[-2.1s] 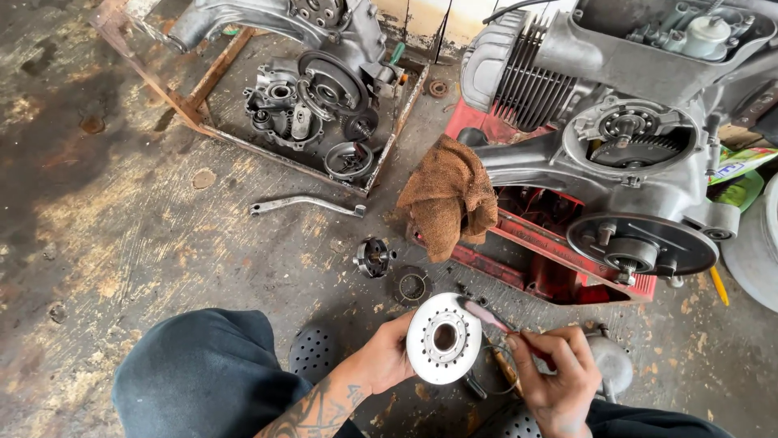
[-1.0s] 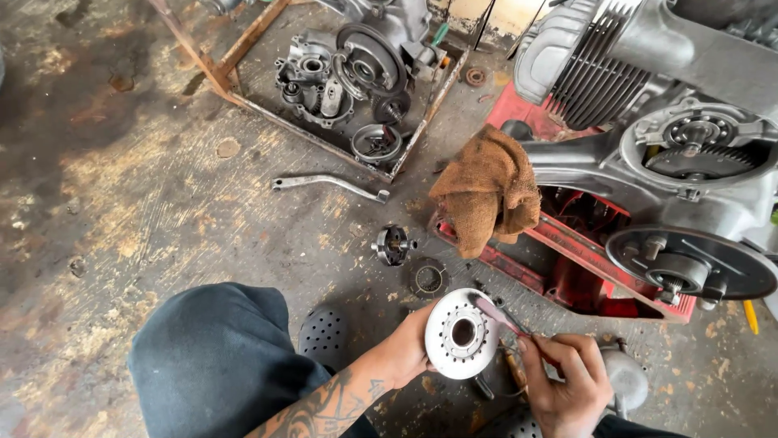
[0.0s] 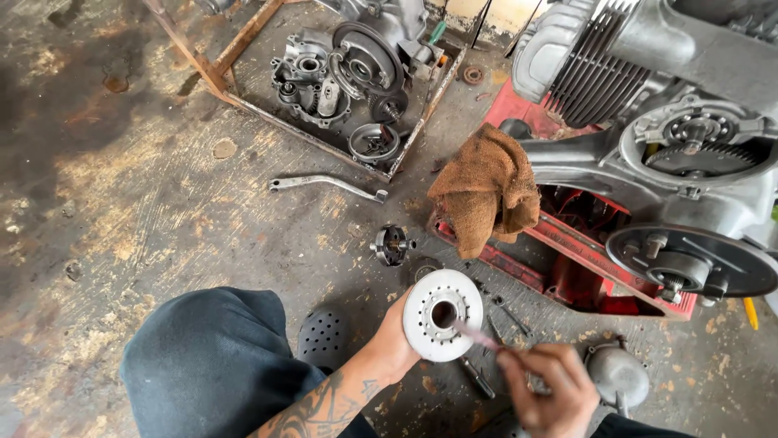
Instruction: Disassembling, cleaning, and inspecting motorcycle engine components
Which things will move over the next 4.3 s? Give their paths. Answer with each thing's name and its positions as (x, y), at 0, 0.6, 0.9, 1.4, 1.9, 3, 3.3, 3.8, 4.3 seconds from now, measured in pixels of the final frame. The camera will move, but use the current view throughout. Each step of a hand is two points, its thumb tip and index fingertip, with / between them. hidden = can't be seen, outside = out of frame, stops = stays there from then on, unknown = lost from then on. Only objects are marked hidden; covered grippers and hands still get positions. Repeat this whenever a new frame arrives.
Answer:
round metal clutch plate with gear: (444, 315) (433, 315) (437, 323) (440, 326) (449, 341) (449, 353) (458, 349) (452, 348) (443, 341)
red toothbrush: (492, 344) (489, 344) (479, 359) (494, 345) (488, 350) (453, 367) (472, 360) (460, 371) (466, 366)
left hand: (420, 308)/(442, 307) (398, 330)/(418, 326) (392, 341)/(411, 335) (421, 354)/(443, 344) (438, 337)/(459, 323) (459, 350)/(479, 341) (452, 352)/(459, 313) (445, 344)/(453, 311) (441, 333)/(449, 305)
right hand: (494, 364)/(505, 362) (499, 358)/(513, 354) (497, 362)/(511, 361) (512, 352)/(529, 351) (503, 359)/(520, 359) (476, 374)/(492, 372) (490, 367)/(507, 365) (481, 378)/(496, 373) (487, 372)/(500, 370)

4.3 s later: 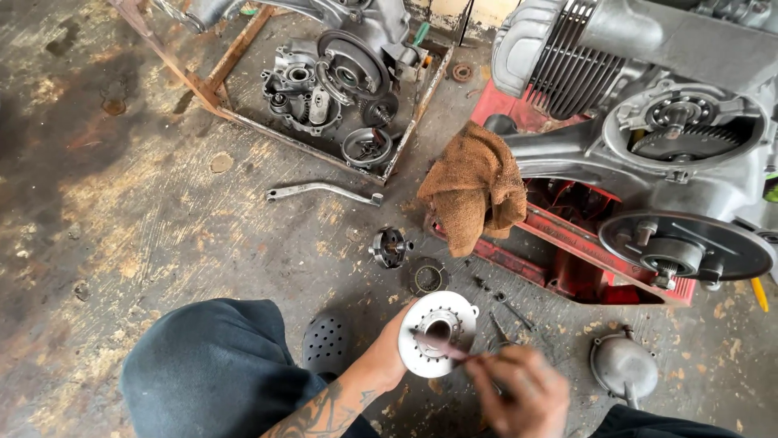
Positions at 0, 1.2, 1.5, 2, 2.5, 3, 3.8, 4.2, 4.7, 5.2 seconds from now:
round metal clutch plate with gear: (438, 333) (428, 314) (428, 315) (432, 314) (430, 316) (439, 326) (439, 328) (456, 323) (475, 338) (482, 347)
red toothbrush: (459, 355) (463, 354) (471, 353) (458, 364) (505, 326) (475, 364) (467, 362) (485, 338) (550, 366) hidden
left hand: (434, 325)/(442, 298) (401, 303)/(415, 300) (394, 300)/(419, 300) (397, 301)/(412, 303) (398, 302)/(420, 298) (413, 308)/(439, 305) (417, 311)/(445, 302) (456, 327)/(460, 302) (465, 366)/(468, 311) (463, 380)/(471, 322)
right hand: (480, 360)/(492, 357) (479, 366)/(492, 361) (488, 364)/(501, 359) (484, 376)/(493, 366) (512, 349)/(525, 339) (492, 370)/(506, 354) (487, 366)/(502, 353) (504, 349)/(510, 343) (517, 360)/(511, 352) (521, 364)/(514, 349)

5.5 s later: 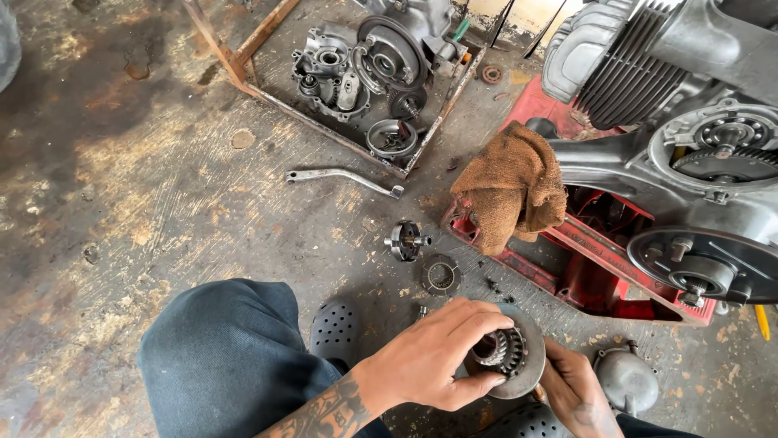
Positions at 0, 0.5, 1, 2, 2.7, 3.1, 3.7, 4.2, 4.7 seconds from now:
round metal clutch plate with gear: (503, 350) (510, 353) (511, 351) (502, 347) (503, 344) (492, 345) (496, 372) (499, 399) (506, 414)
red toothbrush: hidden hidden hidden hidden hidden (574, 307) (572, 336) (557, 339) (546, 342)
left hand: (492, 376)/(508, 322) (492, 381)/(505, 324) (489, 382)/(500, 321) (482, 371)/(505, 322) (484, 372)/(500, 313) (479, 372)/(497, 318) (503, 410)/(523, 349) (495, 409)/(515, 383) (494, 412)/(522, 398)
right hand: (530, 355)/(515, 351) (535, 366)/(530, 349) (535, 375)/(530, 356) (530, 349)/(528, 334) (526, 358)/(520, 340) (561, 337)/(528, 331) (524, 375)/(514, 372) (525, 393)/(515, 390) (534, 403)/(515, 397)

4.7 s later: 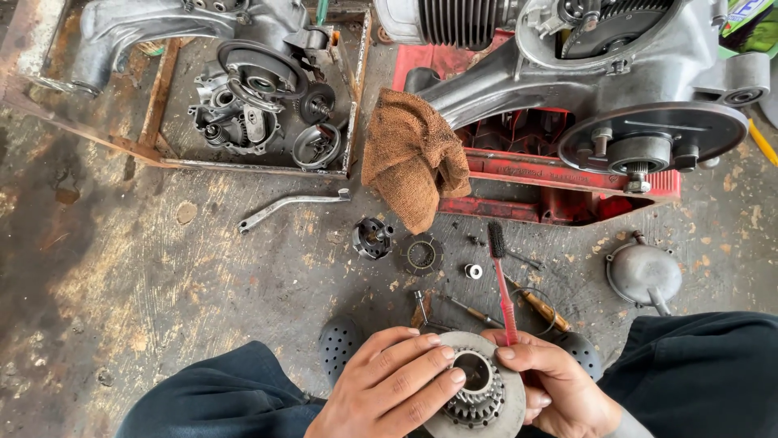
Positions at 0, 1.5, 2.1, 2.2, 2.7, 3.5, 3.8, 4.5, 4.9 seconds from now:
round metal clutch plate with gear: (472, 386) (472, 397) (472, 362) (467, 363) (449, 347) (411, 300) (423, 300) (424, 292) (430, 316)
red toothbrush: (503, 290) (505, 306) (530, 282) (519, 285) (537, 284) (487, 289) (504, 293) (501, 288) (499, 310)
left hand: (445, 397)/(463, 376) (448, 416)/(456, 405) (447, 408)/(470, 343) (447, 411)/(473, 342) (465, 421)/(441, 308) (382, 337)/(406, 269) (373, 318)/(407, 273) (408, 314)/(424, 266) (451, 367)/(427, 277)
right hand: (508, 355)/(490, 357) (498, 384)/(493, 383) (511, 341)/(498, 340) (504, 343)/(494, 341) (552, 294)/(496, 326) (507, 310)/(503, 304) (529, 308)/(526, 298) (532, 302)/(527, 293) (517, 318)/(513, 333)

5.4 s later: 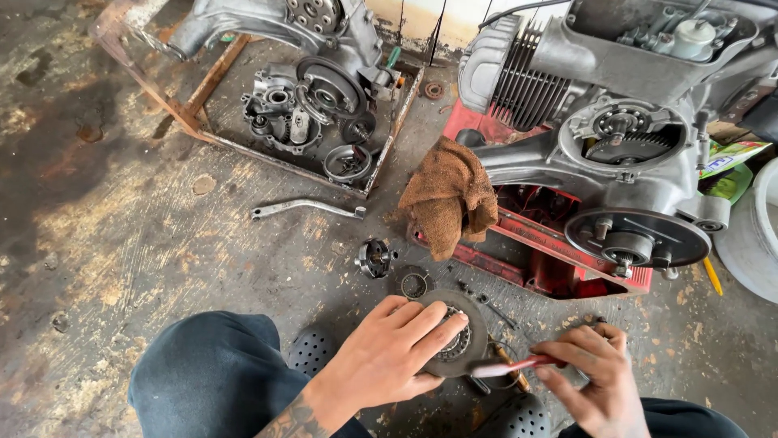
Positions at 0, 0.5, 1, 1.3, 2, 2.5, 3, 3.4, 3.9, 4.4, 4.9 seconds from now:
round metal clutch plate with gear: (451, 333) (446, 341) (447, 345) (445, 342) (441, 339) (441, 336) (441, 333) (441, 332) (455, 341) (475, 361) (431, 312)
red toothbrush: (518, 365) (512, 359) (479, 373) (480, 371) (486, 363) (496, 359) (499, 355) (521, 325) (519, 307) (550, 318) (490, 323)
left hand: (439, 371)/(462, 316) (432, 377)/(459, 330) (434, 379)/(460, 333) (436, 377)/(458, 328) (441, 373)/(451, 317) (428, 368)/(450, 318) (423, 370)/(453, 320) (424, 370)/(453, 320) (439, 376)/(474, 330) (478, 407)/(487, 342) (416, 343)/(423, 283)
right hand: (535, 378)/(529, 356) (539, 369)/(538, 344) (503, 373)/(504, 347) (505, 371)/(506, 347) (504, 368)/(510, 341) (515, 363)/(522, 341) (520, 360)/(528, 336) (536, 335)/(550, 318) (509, 345)/(483, 336) (512, 362)/(504, 360) (508, 350)/(508, 341)

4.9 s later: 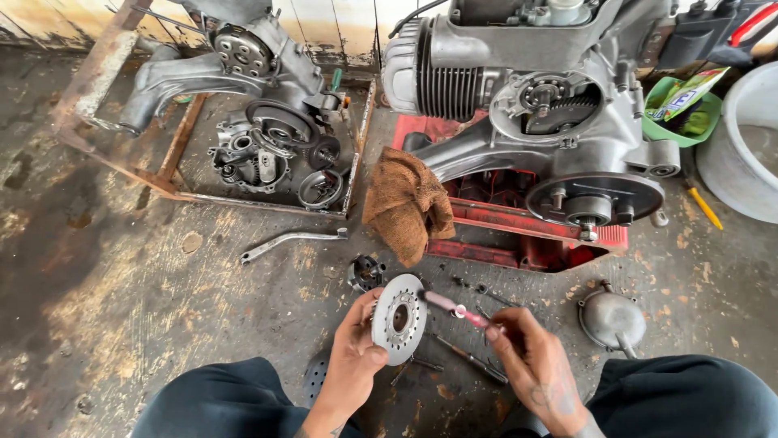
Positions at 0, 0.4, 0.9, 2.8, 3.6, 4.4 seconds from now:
round metal clutch plate with gear: (399, 319) (407, 337) (411, 337) (409, 354) (395, 341) (400, 336)
red toothbrush: (467, 315) (443, 353) (473, 321) (469, 341) (447, 366) (443, 357)
left hand: (382, 352)/(391, 291) (364, 323)/(406, 309) (369, 306)/(425, 308) (430, 390)/(409, 330) (385, 358)/(390, 331) (372, 348)/(389, 327)
right hand: (488, 339)/(488, 329) (480, 353)/(485, 339) (491, 340)/(495, 330) (494, 346)/(500, 335) (484, 360)/(482, 351) (476, 356)/(478, 345)

